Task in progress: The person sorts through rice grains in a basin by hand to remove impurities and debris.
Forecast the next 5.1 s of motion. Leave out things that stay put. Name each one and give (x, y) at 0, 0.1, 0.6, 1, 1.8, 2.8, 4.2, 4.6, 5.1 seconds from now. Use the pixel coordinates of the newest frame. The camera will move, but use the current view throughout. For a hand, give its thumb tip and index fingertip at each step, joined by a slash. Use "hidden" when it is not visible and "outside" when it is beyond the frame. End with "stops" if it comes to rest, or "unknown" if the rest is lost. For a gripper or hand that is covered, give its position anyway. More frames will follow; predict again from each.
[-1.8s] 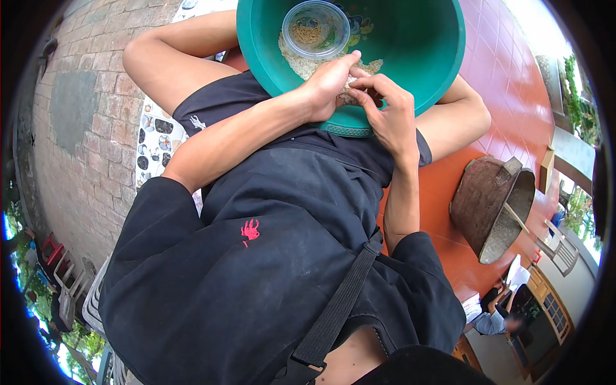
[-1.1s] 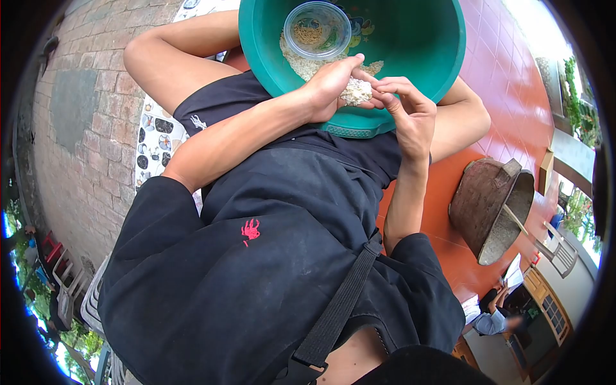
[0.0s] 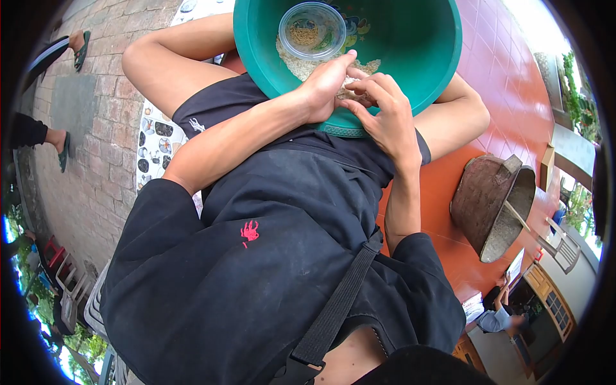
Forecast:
right hand: (347, 102)/(352, 86) (340, 106)/(349, 89) (344, 99)/(346, 89) (353, 95)/(352, 85) (371, 81)/(365, 86) (358, 69)/(355, 55) (353, 93)/(355, 88) (356, 95)/(360, 90) (355, 96)/(354, 82)

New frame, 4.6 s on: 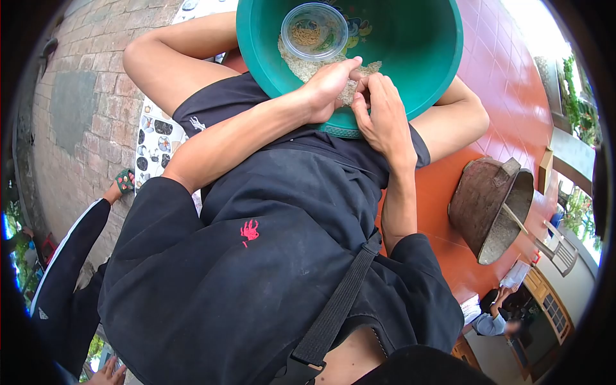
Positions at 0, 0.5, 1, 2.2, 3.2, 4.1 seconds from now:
right hand: (358, 96)/(361, 91) (356, 97)/(355, 83) (359, 95)/(362, 89) (354, 69)/(357, 63) (357, 94)/(355, 87) (359, 87)/(361, 83)

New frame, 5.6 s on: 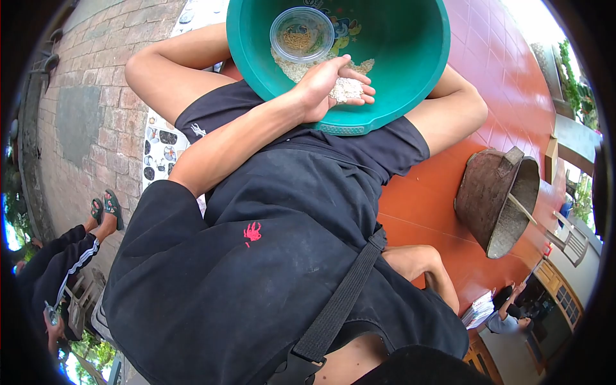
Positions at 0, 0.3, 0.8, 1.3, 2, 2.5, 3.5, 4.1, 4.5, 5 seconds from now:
left hand: (345, 56)/(368, 82) (346, 55)/(369, 82) (349, 57)/(367, 81) (345, 58)/(365, 82) (347, 59)/(366, 83) (328, 47)/(359, 67) (344, 55)/(358, 66) (345, 55)/(359, 71) stops
right hand: (387, 277)/(381, 268) (393, 274)/(390, 265) (390, 270)/(390, 261) (369, 261)/(372, 254) (406, 275)/(404, 269) (349, 61)/(348, 47) (336, 92)/(340, 79) (340, 88)/(345, 80) (356, 72)/(359, 73) (351, 72)/(350, 66)

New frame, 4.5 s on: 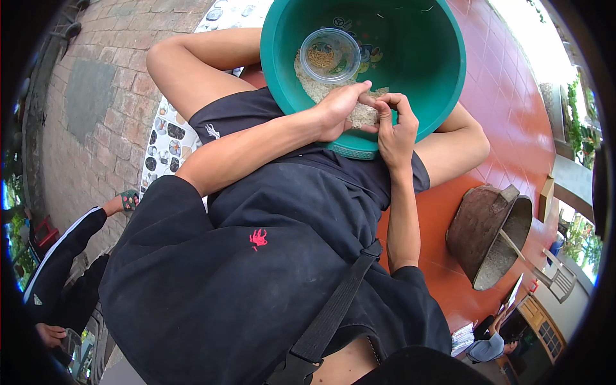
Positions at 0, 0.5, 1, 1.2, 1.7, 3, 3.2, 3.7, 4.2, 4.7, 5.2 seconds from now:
left hand: (365, 83)/(373, 101) (367, 84)/(374, 100) (370, 88)/(381, 95) (367, 81)/(380, 97) (365, 81)/(379, 106) (374, 85)/(385, 96) (368, 81)/(382, 100) (366, 83)/(378, 103) (368, 83)/(378, 101) (365, 82)/(378, 96) (362, 79)/(383, 106)
right hand: (374, 100)/(377, 101) (370, 100)/(370, 94) (373, 78)/(368, 68) (368, 102)/(366, 94) (354, 114)/(358, 105) (382, 83)/(385, 78) (369, 84)/(371, 50) (358, 126)/(361, 117) (356, 121)/(358, 118) (375, 88)/(372, 68) (382, 123)/(381, 113)

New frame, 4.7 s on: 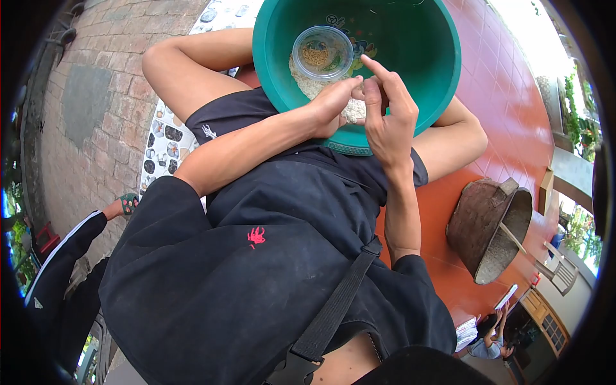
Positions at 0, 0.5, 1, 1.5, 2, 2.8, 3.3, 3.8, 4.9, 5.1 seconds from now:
left hand: (359, 78)/(373, 92) (356, 75)/(378, 101) (357, 79)/(378, 105) (358, 80)/(376, 104) (360, 81)/(377, 105) (367, 81)/(377, 83) (362, 81)/(373, 96) (361, 79)/(370, 93) (361, 80)/(376, 105) (361, 81)/(374, 105)
right hand: (369, 83)/(365, 64) (377, 119)/(377, 108) (372, 119)/(373, 112) (378, 113)/(378, 111) (388, 108)/(382, 106) (350, 57)/(350, 49) (370, 97)/(369, 89) (356, 113)/(359, 108) (383, 113)/(381, 106) (380, 115)/(378, 107)

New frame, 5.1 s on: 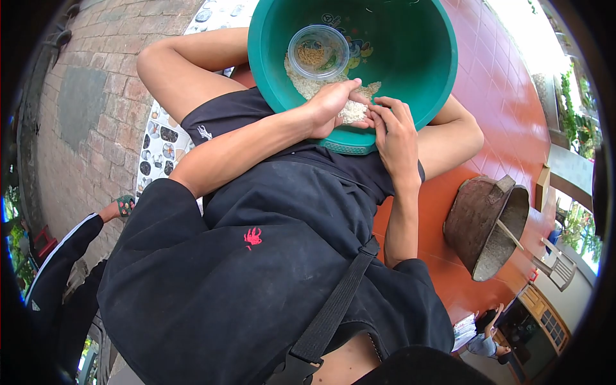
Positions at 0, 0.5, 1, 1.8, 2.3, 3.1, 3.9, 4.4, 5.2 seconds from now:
right hand: (377, 114)/(375, 106) (371, 115)/(376, 111) (374, 89)/(375, 76) (371, 114)/(375, 110) (371, 105)/(380, 103) (367, 118)/(368, 105) (373, 117)/(373, 111) (369, 118)/(372, 115) (368, 103)/(371, 100)

